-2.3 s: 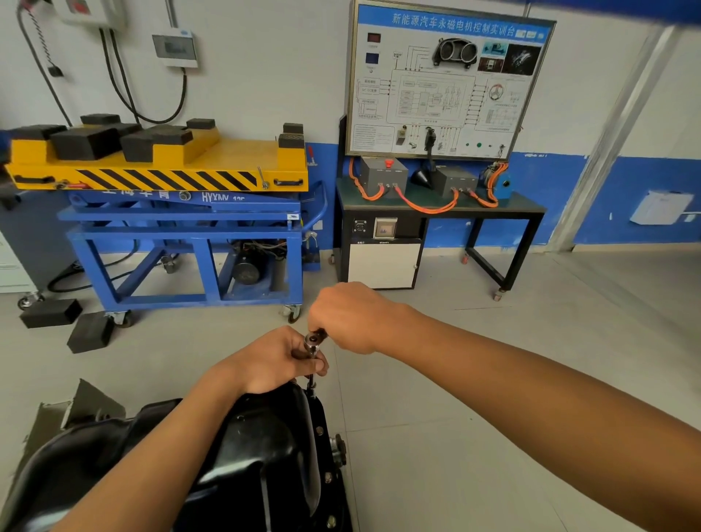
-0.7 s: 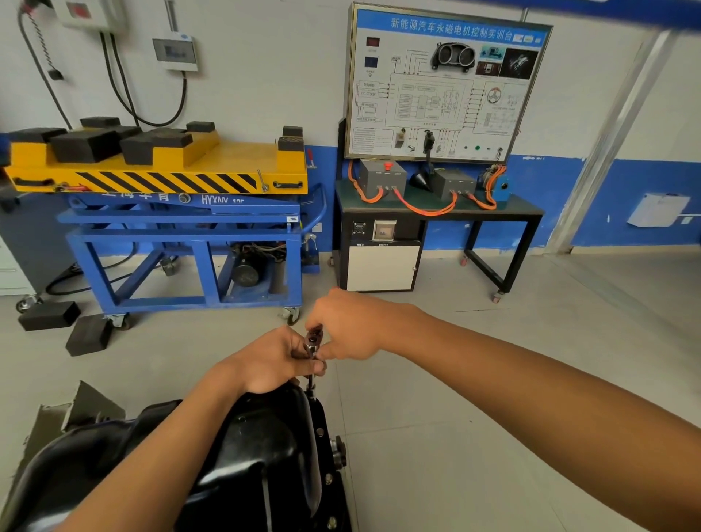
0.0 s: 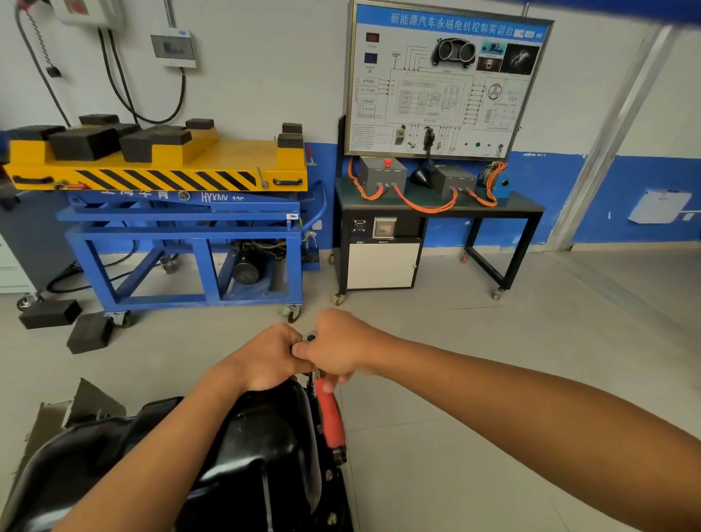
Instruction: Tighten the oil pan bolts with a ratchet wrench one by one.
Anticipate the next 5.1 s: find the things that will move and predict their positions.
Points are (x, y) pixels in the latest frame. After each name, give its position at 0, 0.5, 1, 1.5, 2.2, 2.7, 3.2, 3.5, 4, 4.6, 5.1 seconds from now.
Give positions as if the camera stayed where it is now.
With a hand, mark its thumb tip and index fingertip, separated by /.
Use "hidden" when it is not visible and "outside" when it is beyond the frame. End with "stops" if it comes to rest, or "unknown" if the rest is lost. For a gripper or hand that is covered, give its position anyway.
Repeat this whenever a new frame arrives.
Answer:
red-handled ratchet wrench: (325, 397) (335, 387) (315, 321) (363, 381) (301, 392) (313, 346) (311, 318) (358, 365) (295, 399) (312, 347) (313, 347)
left hand: (310, 367)/(297, 377) (320, 368)/(316, 379) (323, 363)/(323, 368) (326, 370)/(320, 376) (298, 370)/(297, 381) (321, 369)/(321, 373) (323, 369)/(322, 372) (326, 371)/(324, 376) (288, 368)/(292, 380) (323, 370)/(320, 372) (324, 367)/(321, 373)
right hand: (299, 346)/(316, 359) (314, 370)/(321, 365) (333, 334)/(319, 339) (304, 347)/(333, 352) (295, 354)/(302, 356) (338, 337)/(326, 346) (332, 335)/(312, 345) (326, 356)/(342, 355) (292, 354)/(295, 361) (334, 337)/(324, 341) (333, 334)/(324, 340)

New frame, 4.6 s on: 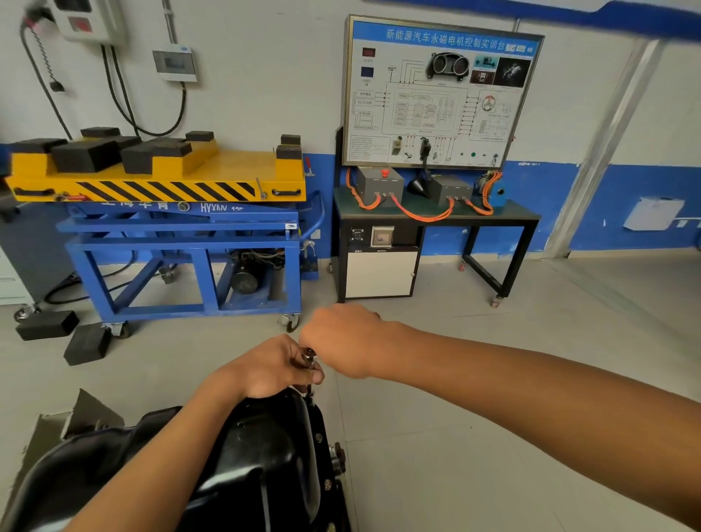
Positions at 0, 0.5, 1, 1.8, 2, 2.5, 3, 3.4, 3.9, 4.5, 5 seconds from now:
red-handled ratchet wrench: (310, 355) (311, 356) (340, 397) (350, 387) (313, 357) (314, 356) (345, 403) (294, 405) (321, 413) (312, 362) (316, 352)
left hand: (321, 378)/(319, 381) (322, 375)/(320, 381) (320, 378)/(311, 388) (323, 381)/(318, 389) (323, 380)/(320, 383) (323, 380)/(321, 382) (322, 385)/(316, 389) (290, 383)/(294, 388) (308, 389)/(312, 390) (316, 383)/(317, 374) (321, 380)/(320, 380)
right hand: (332, 345)/(322, 350) (331, 342)/(322, 348) (308, 363)/(327, 371) (306, 367)/(328, 374) (329, 351)/(329, 350) (332, 344)/(328, 348) (311, 372)/(326, 382) (295, 350)/(292, 365) (292, 372)/(307, 385) (325, 354)/(320, 358) (318, 358)/(337, 353)

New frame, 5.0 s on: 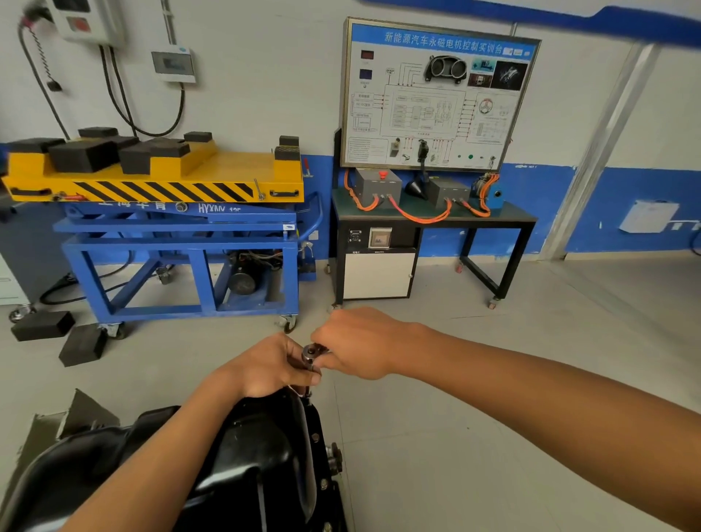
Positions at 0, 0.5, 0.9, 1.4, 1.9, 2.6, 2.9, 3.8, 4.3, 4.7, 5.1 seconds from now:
red-handled ratchet wrench: (313, 352) (327, 404) (287, 394) (339, 390) (310, 350) (323, 403) (334, 394) (309, 335) (312, 352) (326, 394) (337, 383)
left hand: (318, 380)/(317, 380) (310, 383)/(301, 388) (289, 370)/(288, 381) (318, 375)/(310, 386) (315, 375)/(311, 383) (312, 382)/(311, 386) (316, 379)/(307, 386) (321, 375)/(312, 381) (322, 379)/(317, 384) (313, 378)/(302, 385) (317, 376)/(309, 386)
right hand: (315, 358)/(334, 353) (296, 356)/(319, 370) (286, 345)/(290, 367) (311, 366)/(333, 356) (333, 332)/(319, 349) (294, 360)/(331, 356) (296, 357)/(322, 351) (330, 348)/(306, 362) (311, 362)/(332, 354) (292, 351)/(319, 349) (296, 355)/(322, 352)

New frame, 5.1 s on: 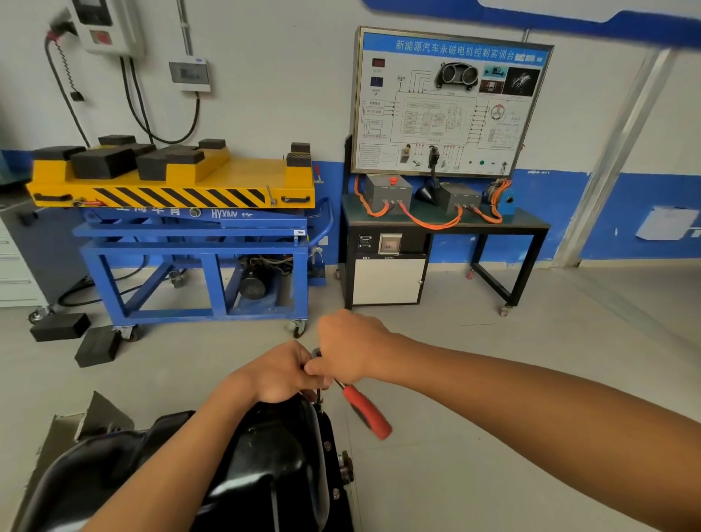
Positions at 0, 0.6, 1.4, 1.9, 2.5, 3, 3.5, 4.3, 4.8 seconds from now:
red-handled ratchet wrench: (349, 392) (326, 353) (358, 393) (313, 408) (319, 360) (329, 335) (368, 396) (336, 405) (320, 360)
left hand: (329, 383)/(322, 393) (333, 383)/(330, 388) (333, 384)/(321, 392) (301, 383)/(299, 389) (330, 381)/(326, 386) (330, 382)/(329, 387) (328, 386)/(324, 393) (328, 386)/(319, 395) (329, 381)/(329, 384)
right hand: (309, 362)/(336, 360) (328, 363)/(323, 352) (320, 371)/(342, 377) (296, 358)/(302, 371) (333, 359)/(337, 361) (340, 365)/(326, 356) (310, 356)/(338, 368) (314, 376)/(328, 378) (337, 352)/(333, 361)

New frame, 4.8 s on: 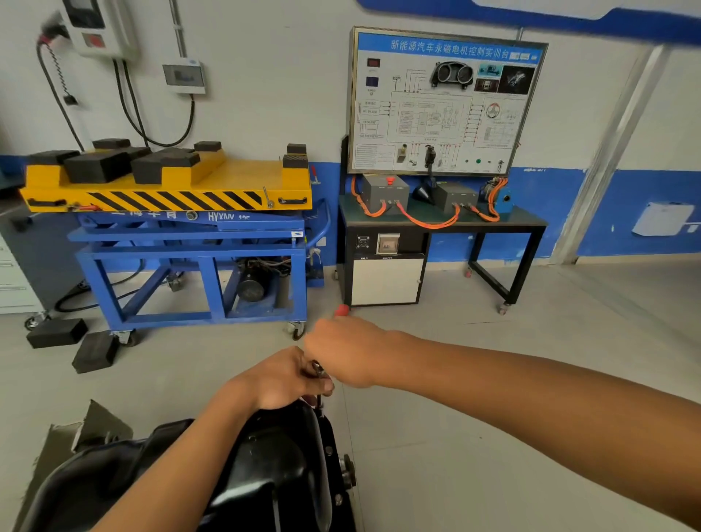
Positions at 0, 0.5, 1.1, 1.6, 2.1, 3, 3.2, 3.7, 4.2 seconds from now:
red-handled ratchet wrench: (320, 364) (326, 346) (353, 403) (340, 413) (320, 367) (327, 368) stops
left hand: (330, 385)/(329, 388) (335, 386)/(331, 392) (329, 390)/(322, 399) (320, 389)/(308, 397) (331, 398)/(328, 396) (335, 396)/(321, 398) (333, 395)/(322, 395) (334, 388)/(318, 399) (330, 374)/(306, 395)
right hand: (337, 356)/(333, 365) (345, 355)/(335, 362) (322, 377)/(335, 386) (302, 373)/(313, 388) (325, 366)/(328, 360) (318, 376)/(342, 365) (318, 377)/(347, 371) (323, 380)/(329, 364) (316, 376)/(319, 371)

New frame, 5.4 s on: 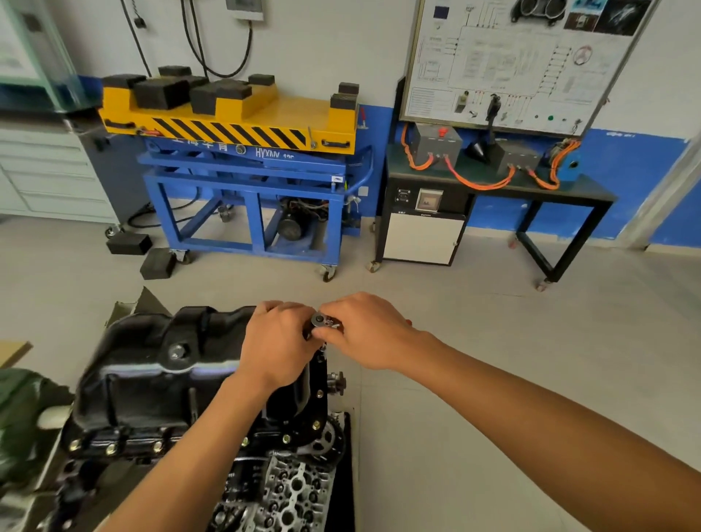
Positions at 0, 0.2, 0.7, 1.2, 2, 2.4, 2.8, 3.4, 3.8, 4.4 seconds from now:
red-handled ratchet wrench: (326, 322) (322, 321) (328, 330) (327, 367) (319, 326) (321, 291) (359, 361) (330, 371) (370, 336) (326, 292)
left hand: (318, 330)/(311, 332) (315, 340)/(311, 332) (318, 344)/(311, 342) (314, 356)/(312, 343) (321, 337)/(317, 343) (319, 340)/(314, 340) (318, 345)/(314, 345) (314, 357)/(310, 338) (320, 338)/(315, 338) (320, 336)/(314, 338)
right hand: (314, 329)/(333, 334) (309, 326)/(333, 336) (315, 338)/(342, 345) (307, 323)/(321, 339) (324, 319)/(337, 323) (329, 307)/(330, 316) (319, 333)/(345, 341) (316, 336)/(326, 347) (326, 334)/(345, 336) (336, 306)/(339, 314)

